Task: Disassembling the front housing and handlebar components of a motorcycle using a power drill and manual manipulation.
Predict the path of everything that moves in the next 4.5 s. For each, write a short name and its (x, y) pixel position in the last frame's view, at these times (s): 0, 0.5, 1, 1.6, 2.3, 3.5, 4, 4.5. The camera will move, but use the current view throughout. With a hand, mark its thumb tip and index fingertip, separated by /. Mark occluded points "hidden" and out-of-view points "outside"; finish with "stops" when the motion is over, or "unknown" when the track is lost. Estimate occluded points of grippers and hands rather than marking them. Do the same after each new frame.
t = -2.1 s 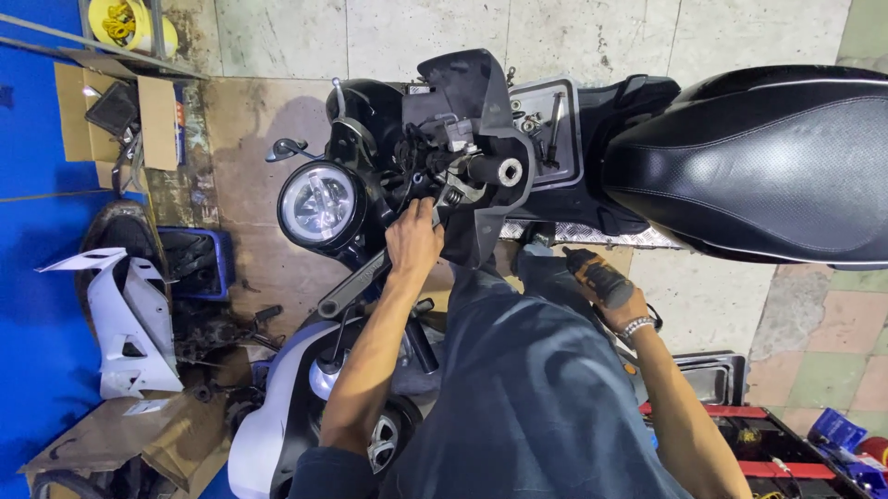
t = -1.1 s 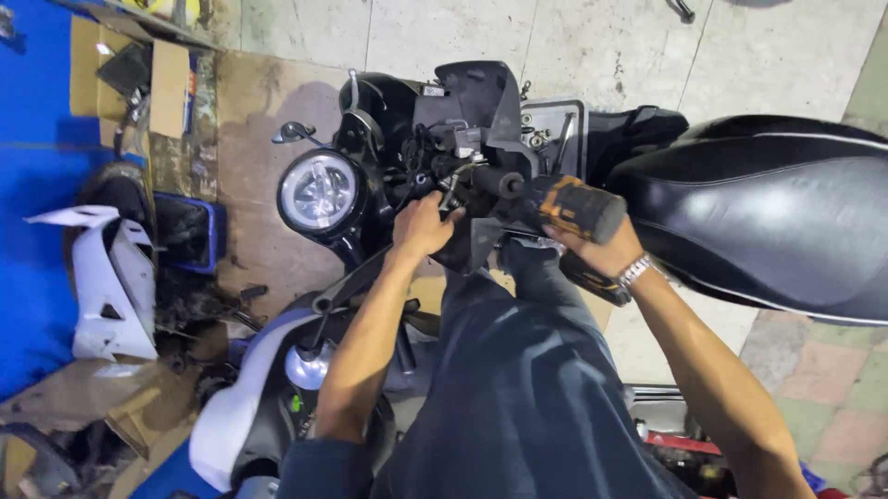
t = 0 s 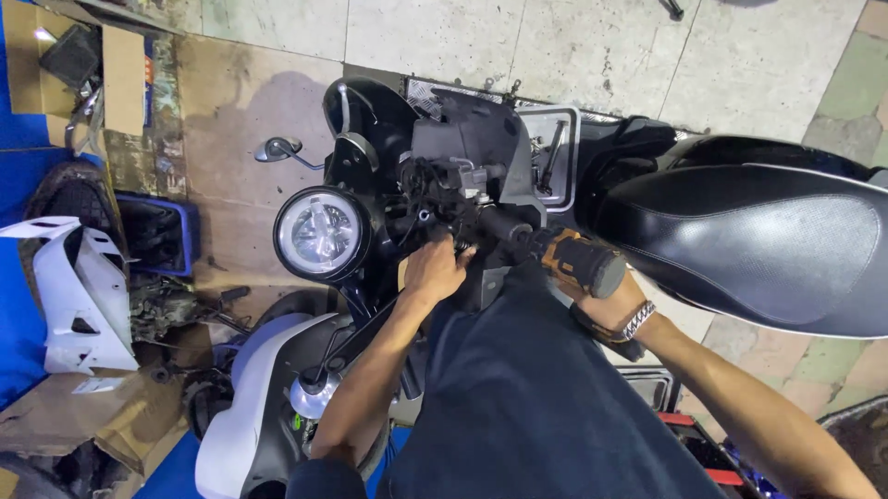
right hand: (581, 265)/(587, 251) (557, 270)/(568, 257) (548, 267)/(563, 245) (556, 274)/(573, 264) (564, 273)/(579, 268) (572, 272)/(578, 266) (572, 263)/(576, 256) (572, 267)/(579, 264)

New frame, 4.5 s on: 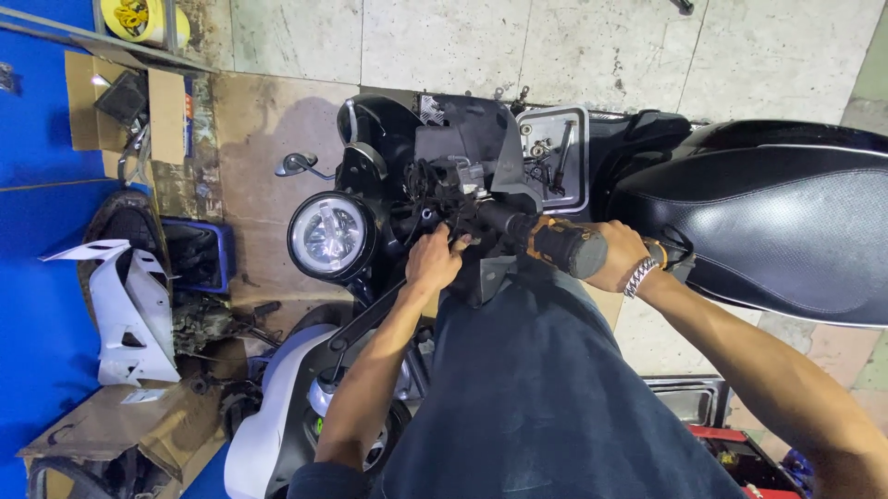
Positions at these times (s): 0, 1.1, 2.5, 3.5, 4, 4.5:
orange and black cordless impact drill: (580, 248) (591, 247) (817, 295) (835, 259) stops
large adjustable wrench: (393, 298) (393, 291) (696, 239) (765, 229) stops
long metal socket tube: (497, 218) (497, 218) (497, 218) (497, 218) (499, 219) (620, 233)
left hand: (464, 240)/(450, 236) (468, 236)/(449, 233) (737, 242)/(715, 230) (645, 293)/(629, 291) (518, 297)/(513, 294) (528, 304)/(517, 300)
right hand: (572, 255)/(579, 252) (581, 264)/(575, 231) (778, 286)/(826, 278) (649, 243)/(662, 225) (498, 238)/(527, 212) (616, 243)/(638, 264)

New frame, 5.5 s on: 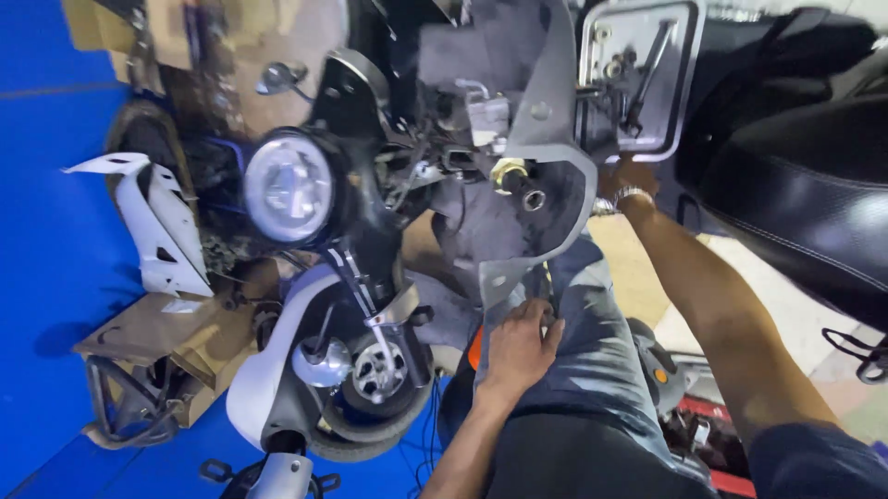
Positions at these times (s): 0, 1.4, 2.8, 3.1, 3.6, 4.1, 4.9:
black handlebar assembly with round headlight: (322, 205) (338, 201) (338, 208) (323, 208) (327, 211) (319, 194) (325, 163)
left hand: (559, 324)/(549, 317) (247, 187)/(254, 182) (269, 154)/(263, 139) (271, 155)/(272, 133) (391, 155)/(398, 125) (399, 166)/(399, 136) (393, 121)/(397, 107)
right hand: (621, 170)/(618, 166) (393, 324)/(418, 310) (394, 316)/(421, 309) (363, 332)/(413, 340) (391, 185)/(434, 193) (406, 146)/(428, 162) (463, 154)/(466, 158)

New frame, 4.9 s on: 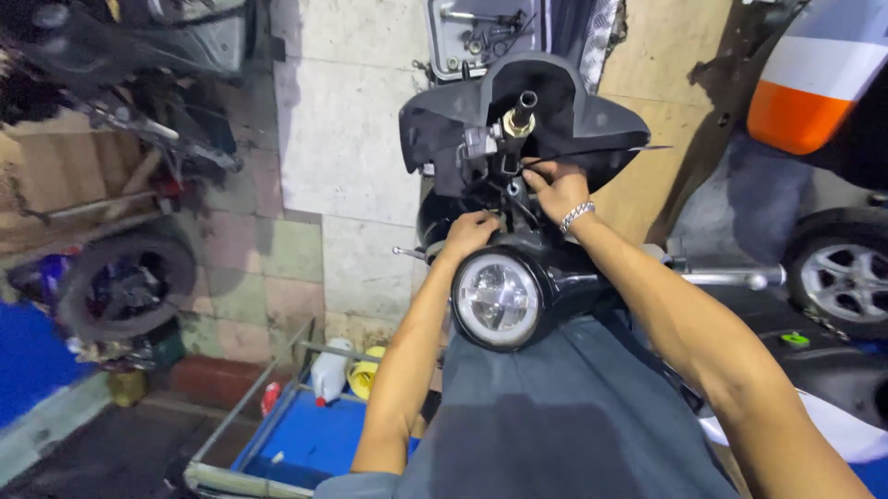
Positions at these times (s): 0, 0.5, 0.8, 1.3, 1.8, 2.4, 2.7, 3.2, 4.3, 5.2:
thin black cable: (590, 151) (543, 171) (569, 156) (509, 172) (507, 176) (492, 189) (488, 189) (487, 189) (489, 188) (576, 185)
left hand: (501, 231)/(492, 228) (541, 171)/(533, 172) (529, 181)/(533, 166) (511, 172)/(505, 175) (506, 174)/(502, 180) (507, 172)/(502, 178) (508, 172)/(502, 179) (508, 172)/(502, 178) (509, 171)/(502, 178) (508, 183)/(506, 169)
right hand: (519, 175)/(525, 173) (530, 188)/(531, 181) (531, 189)/(531, 187) (525, 175)/(524, 173) stops

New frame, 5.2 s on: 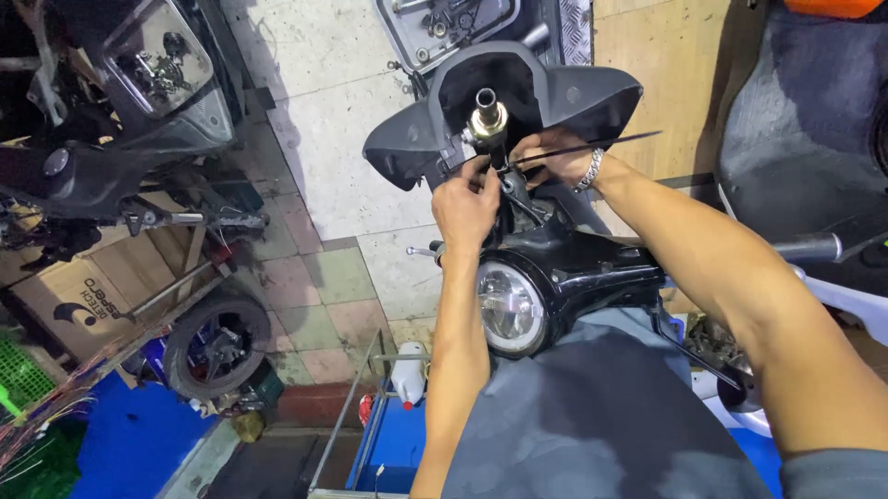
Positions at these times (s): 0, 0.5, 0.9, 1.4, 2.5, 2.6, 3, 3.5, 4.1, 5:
thin black cable: (572, 148) (522, 164) (501, 161) (503, 162) (472, 174) (484, 160) (487, 176) (475, 201) (473, 202) (468, 203)
left hand: (494, 174)/(488, 160) (518, 168)/(518, 156) (502, 160)/(493, 167) (503, 152)/(495, 164) (511, 153)/(503, 158) (511, 154)/(500, 164) (506, 156)/(501, 161) stops

